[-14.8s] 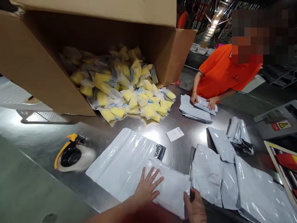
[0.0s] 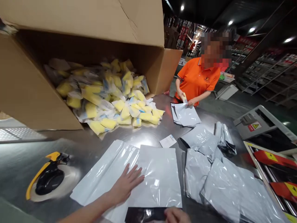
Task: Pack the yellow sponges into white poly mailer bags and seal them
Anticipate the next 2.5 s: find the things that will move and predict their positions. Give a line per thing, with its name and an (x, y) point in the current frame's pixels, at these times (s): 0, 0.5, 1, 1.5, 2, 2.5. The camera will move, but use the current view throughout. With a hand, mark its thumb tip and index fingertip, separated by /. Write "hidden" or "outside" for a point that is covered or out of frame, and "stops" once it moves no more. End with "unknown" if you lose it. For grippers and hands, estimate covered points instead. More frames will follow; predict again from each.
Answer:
white poly mailer bag: (157, 178) (155, 177) (148, 175) (147, 178) (153, 175) (150, 174)
left hand: (124, 188)/(144, 176) (134, 184)/(141, 178) (131, 172)/(123, 180) (128, 175)/(127, 167) (138, 182)/(141, 173) (131, 159)/(133, 165)

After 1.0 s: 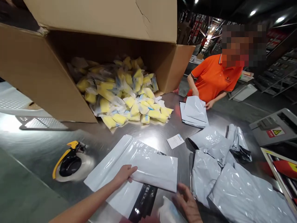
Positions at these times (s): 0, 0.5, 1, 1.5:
left hand: (139, 166)/(131, 172) (136, 168)/(135, 161) (145, 176)/(148, 168) (139, 154)/(141, 160)
right hand: (178, 190)/(178, 184) (173, 169)/(175, 166) (145, 156)/(144, 154) (142, 156)/(141, 159)

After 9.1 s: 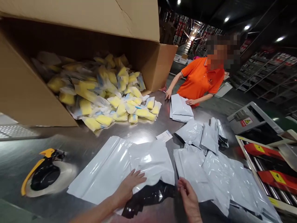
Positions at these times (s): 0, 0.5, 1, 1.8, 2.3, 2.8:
white poly mailer bag: (152, 170) (143, 155) (147, 184) (153, 189) (153, 186) (150, 186)
right hand: (180, 185)/(180, 176) (169, 155)/(166, 152) (168, 196)/(166, 202) (167, 195)/(167, 198) (138, 165)/(137, 167) (138, 170)/(135, 171)

